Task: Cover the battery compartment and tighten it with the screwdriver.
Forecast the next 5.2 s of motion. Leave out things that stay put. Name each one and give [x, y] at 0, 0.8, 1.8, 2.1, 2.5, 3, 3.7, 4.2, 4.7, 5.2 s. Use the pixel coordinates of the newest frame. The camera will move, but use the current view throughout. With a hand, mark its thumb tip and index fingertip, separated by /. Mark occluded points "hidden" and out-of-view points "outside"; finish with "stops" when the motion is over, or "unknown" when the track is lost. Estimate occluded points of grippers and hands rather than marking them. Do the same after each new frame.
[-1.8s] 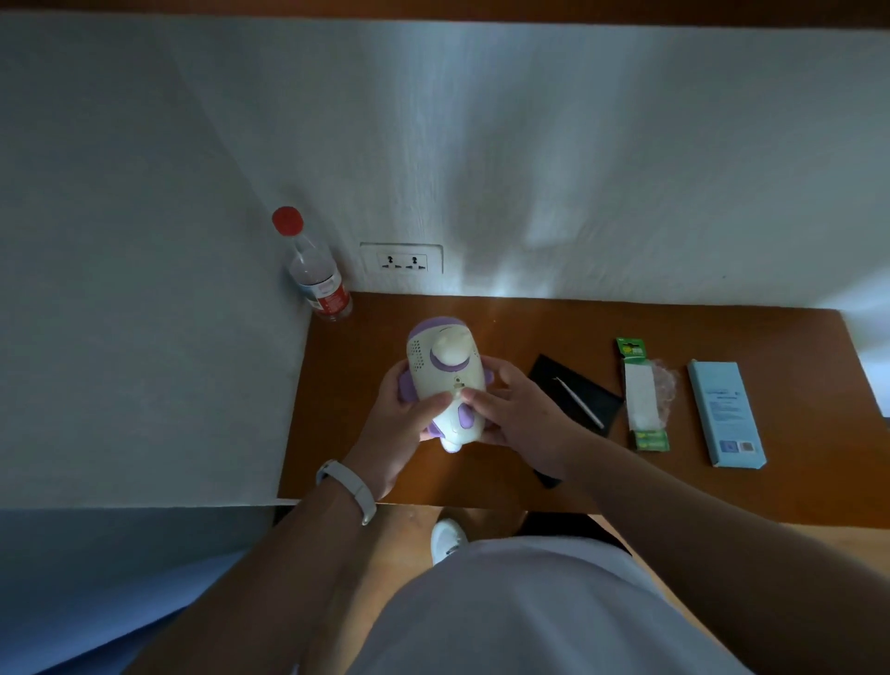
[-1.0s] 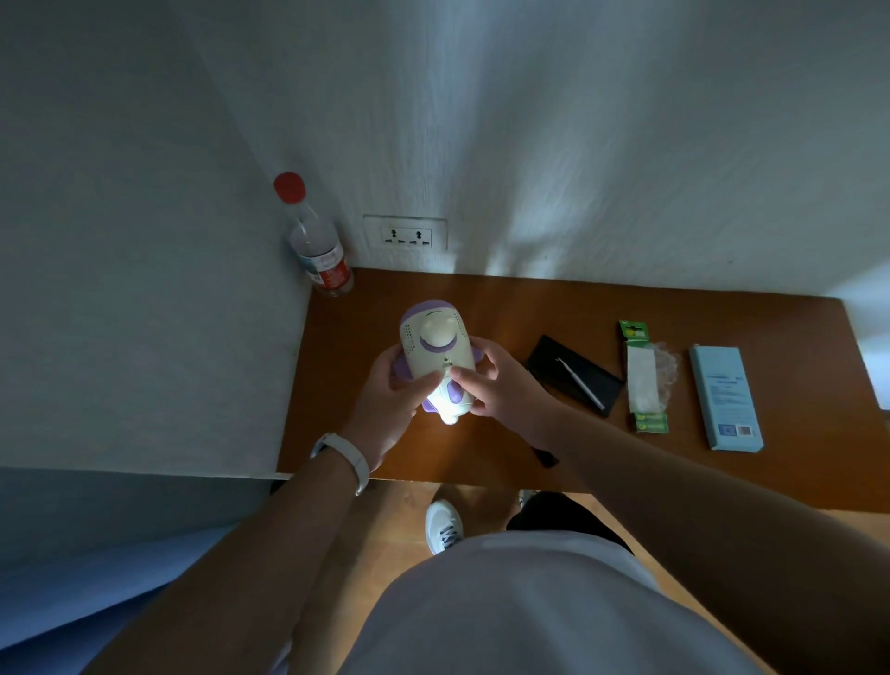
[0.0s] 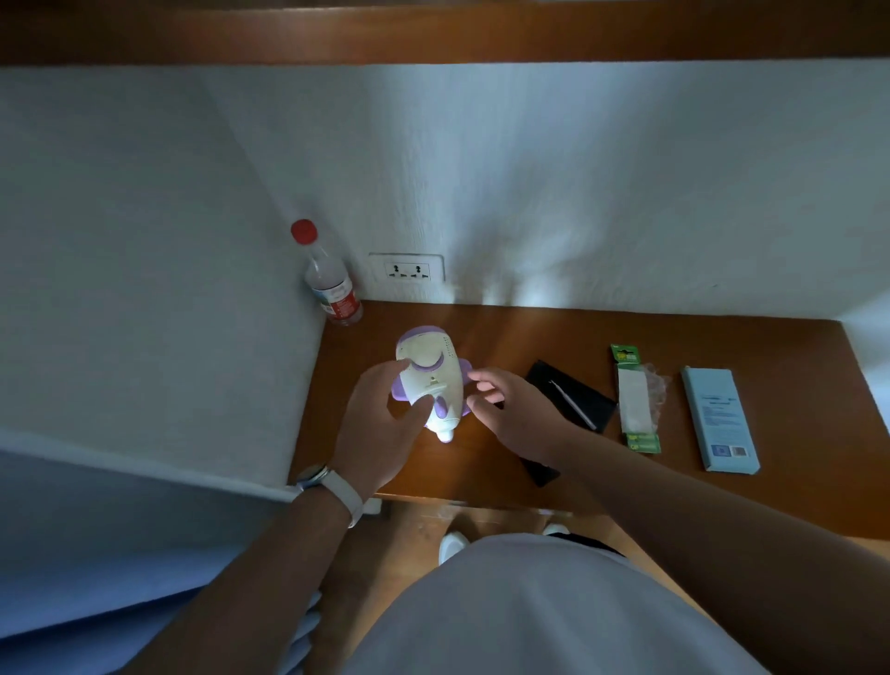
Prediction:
silver screwdriver: [573, 405] [573, 405] [574, 398] [591, 394] [611, 389] [619, 375] [641, 364] [658, 355] [659, 364] [665, 363]
left hand: [429, 393]/[409, 363] [556, 437]/[544, 397] [556, 430]/[547, 401] [555, 403]/[539, 381] [591, 371]/[603, 356] [600, 355]/[624, 352] [622, 333]/[631, 334] [630, 330]/[641, 331] [618, 348]/[628, 346] [614, 356]/[624, 358]
right hand: [469, 396]/[466, 374] [590, 420]/[586, 406] [584, 412]/[588, 410] [603, 411]/[608, 408] [626, 412]/[635, 417] [629, 402]/[634, 403] [649, 391]/[652, 386] [664, 379]/[680, 380] [672, 378]/[673, 377] [674, 371]/[677, 369]

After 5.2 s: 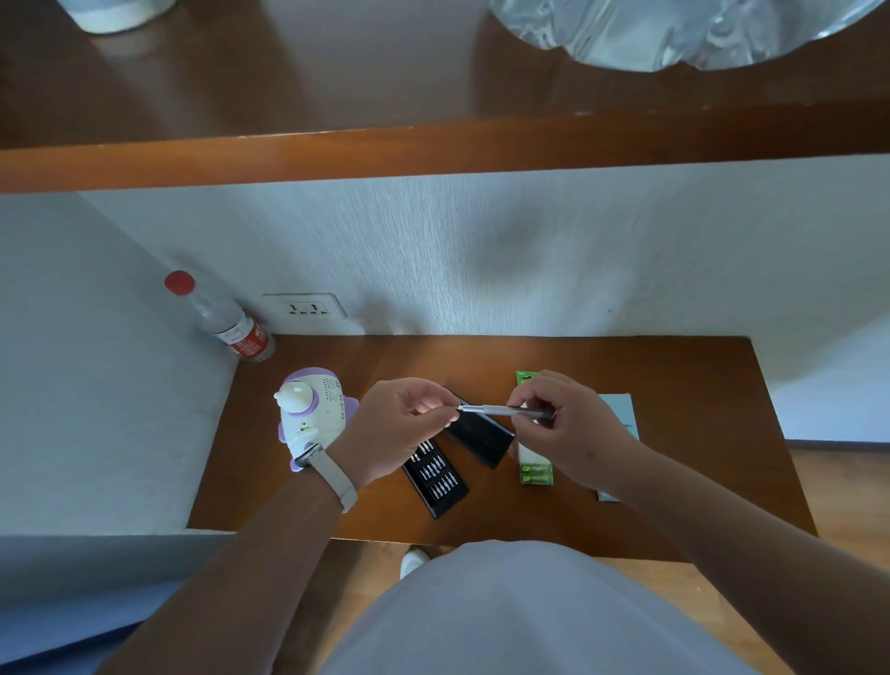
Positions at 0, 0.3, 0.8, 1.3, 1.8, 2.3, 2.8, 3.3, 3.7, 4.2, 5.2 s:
white and purple toy airplane: [313, 415] [313, 415] [313, 415] [313, 415] [306, 421] [310, 419] [301, 413] [275, 390] [242, 370] [244, 377] [256, 392]
silver screwdriver: [502, 411] [493, 414] [458, 424] [395, 415] [368, 411] [361, 416] [352, 424] [343, 416] [333, 400] [353, 400] [381, 412]
left hand: [453, 405]/[460, 407] [445, 409]/[455, 413] [422, 418]/[421, 397] [262, 416]/[265, 412] [298, 411]/[281, 402] [314, 420]/[306, 395] [308, 414]/[303, 390] [285, 395]/[271, 360] [243, 369]/[243, 336] [255, 376]/[230, 335] [298, 395]/[226, 343]
right hand: [513, 418]/[509, 418] [501, 413]/[495, 421] [467, 419]/[460, 430] [410, 412]/[402, 425] [380, 410]/[371, 423] [375, 416]/[363, 426] [368, 424]/[351, 434] [363, 418]/[341, 423] [351, 404]/[326, 413] [366, 412]/[355, 402] [380, 430]/[374, 408]

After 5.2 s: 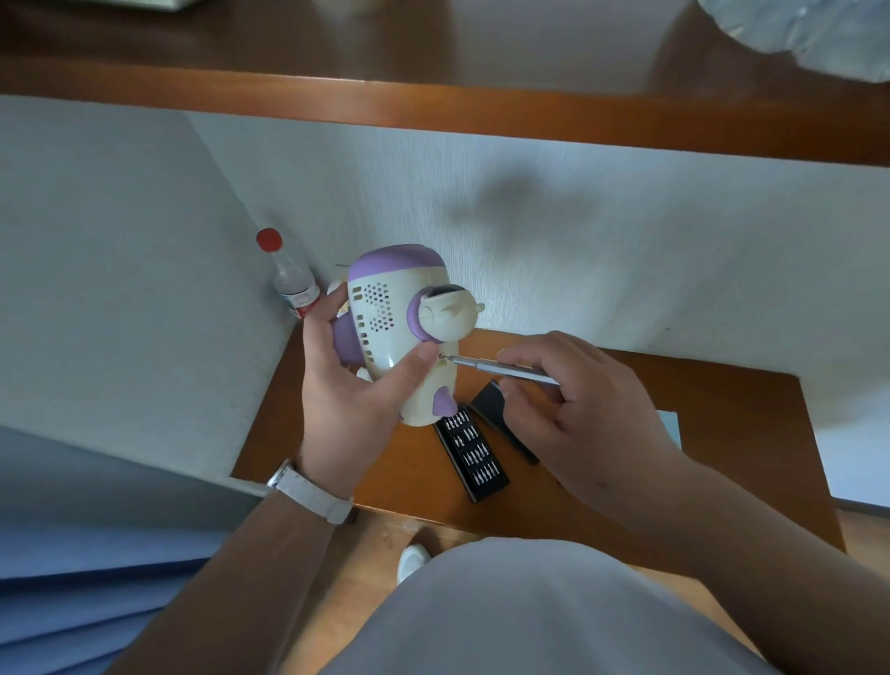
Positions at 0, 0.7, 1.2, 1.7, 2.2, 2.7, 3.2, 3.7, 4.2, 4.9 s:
white and purple toy airplane: [402, 331] [434, 316] [453, 314] [453, 316] [460, 332] [494, 337] [540, 350] [536, 350] [533, 335] [543, 331]
silver screwdriver: [506, 369] [533, 352] [548, 353] [551, 352] [562, 366] [600, 372] [652, 384] [648, 376] [643, 361] [645, 355]
left hand: [428, 344]/[356, 289] [463, 332]/[386, 270] [484, 328]/[411, 263] [487, 330]/[413, 264] [493, 348]/[424, 283] [527, 355]/[456, 291] [580, 370]/[496, 301] [577, 365]/[489, 302] [571, 354]/[485, 290] [583, 345]/[496, 284]
right hand: [506, 384]/[496, 366] [535, 355]/[530, 359] [547, 361]/[544, 356] [550, 362]/[549, 353] [554, 380]/[560, 366] [607, 372]/[594, 375] [653, 391]/[652, 390] [650, 383]/[655, 382] [644, 372]/[649, 362] [643, 363]/[650, 358]

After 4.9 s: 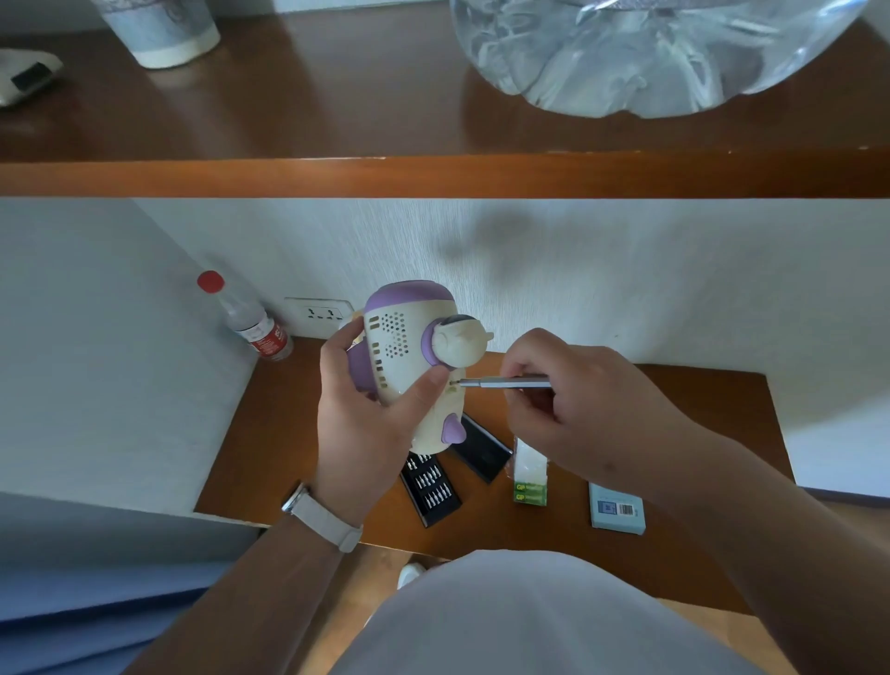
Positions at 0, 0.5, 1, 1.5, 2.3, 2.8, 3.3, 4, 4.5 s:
white and purple toy airplane: [414, 363] [407, 368] [386, 354] [380, 343] [360, 349] [333, 353] [318, 367] [347, 415] [341, 414]
silver screwdriver: [508, 383] [486, 380] [464, 369] [452, 359] [430, 361] [400, 371] [363, 378] [370, 393] [378, 395]
left hand: [443, 377]/[370, 319] [432, 379]/[368, 325] [409, 360]/[346, 310] [400, 353]/[340, 303] [380, 356]/[319, 306] [348, 355]/[288, 309] [326, 366]/[275, 334] [330, 410]/[332, 401] [323, 406]/[326, 394]
right hand: [510, 391]/[508, 386] [479, 373]/[486, 378] [457, 369]/[471, 372] [454, 365]/[452, 359] [426, 365]/[437, 369] [400, 378]/[403, 367] [362, 377]/[377, 391] [382, 402]/[365, 416] [390, 404]/[375, 417]

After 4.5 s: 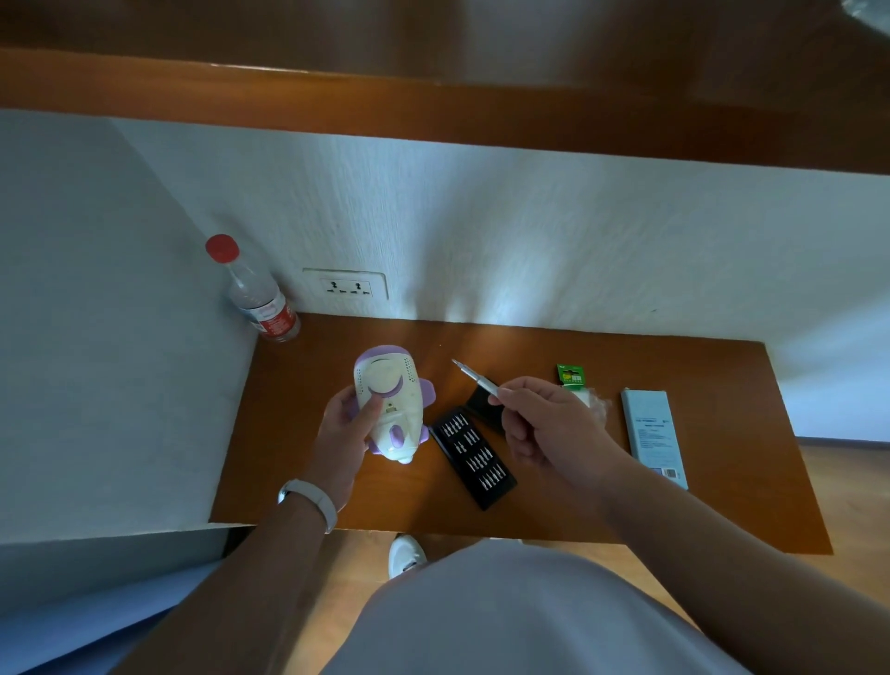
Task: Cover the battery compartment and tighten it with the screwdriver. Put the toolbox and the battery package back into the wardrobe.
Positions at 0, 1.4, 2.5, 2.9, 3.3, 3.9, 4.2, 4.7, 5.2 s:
silver screwdriver: [485, 384] [470, 485] [490, 497] [464, 476] [460, 468] [461, 466] [462, 466] [457, 478] [467, 476]
left hand: [382, 395]/[373, 380] [453, 443]/[459, 457] [490, 482]/[497, 488] [456, 459]/[460, 470] [456, 452]/[454, 468] [454, 455]/[444, 462] [455, 459]/[447, 459] [451, 472]/[445, 464] [468, 470]/[462, 459]
right hand: [499, 394]/[488, 409] [461, 448]/[465, 458] [501, 441]/[500, 445] [480, 438]/[482, 439] [468, 440]/[467, 444] [465, 440]/[473, 442] [467, 442]/[478, 428] [464, 454]/[483, 447] [483, 457]/[483, 451]

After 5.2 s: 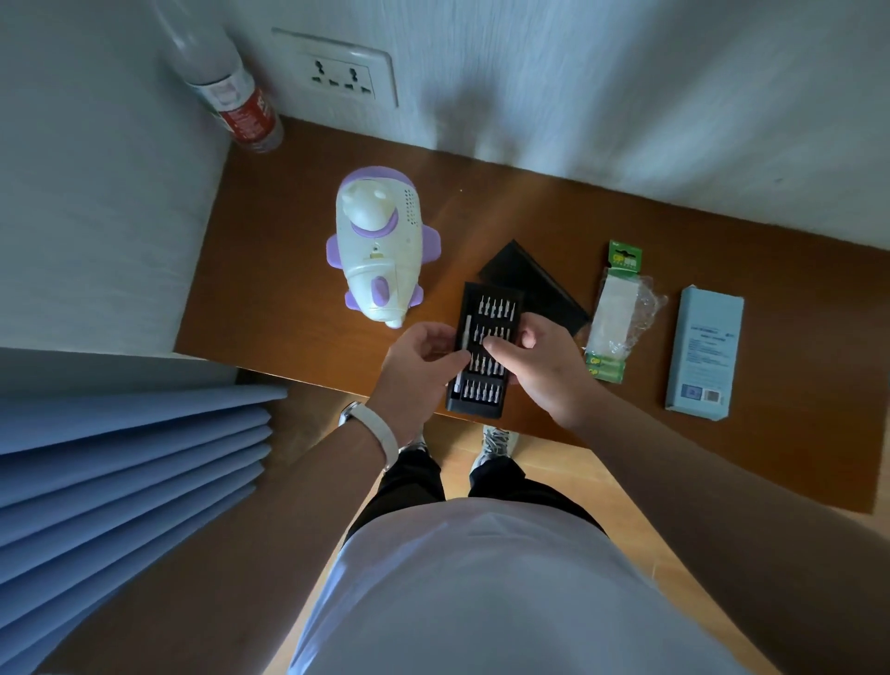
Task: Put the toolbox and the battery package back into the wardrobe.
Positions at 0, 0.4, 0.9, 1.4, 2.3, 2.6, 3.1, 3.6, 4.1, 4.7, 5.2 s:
silver screwdriver: [462, 355] [486, 353] [495, 355] [464, 333] [433, 325] [449, 298] [486, 265] [562, 254] [600, 261] [628, 235] [646, 226]
black screwdriver bit tray: [485, 349] [510, 351] [517, 350] [486, 326] [454, 320] [471, 295] [502, 266] [567, 252] [583, 227] [604, 195] [612, 183]
black toolbox sleeve: [535, 291] [535, 291] [535, 291] [545, 298] [529, 298] [570, 280] [660, 292] [788, 321] [853, 346] [867, 350] [851, 336]
left hand: [464, 348]/[459, 334] [490, 352]/[486, 331] [501, 353]/[498, 322] [480, 341]/[466, 295] [443, 332]/[428, 288] [462, 306]/[449, 264] [499, 276]/[486, 230] [589, 263]/[566, 212] [636, 252]/[597, 201] [674, 222]/[603, 169] [685, 213]/[618, 156]
right hand: [485, 337]/[487, 330] [517, 338]/[514, 325] [527, 334]/[524, 326] [546, 285]/[557, 285] [524, 305]/[524, 290] [553, 296]/[544, 250] [667, 243]/[610, 259] [772, 301]/[728, 245] [777, 405]/[789, 285] [814, 411]/[802, 292] [790, 398]/[790, 288]

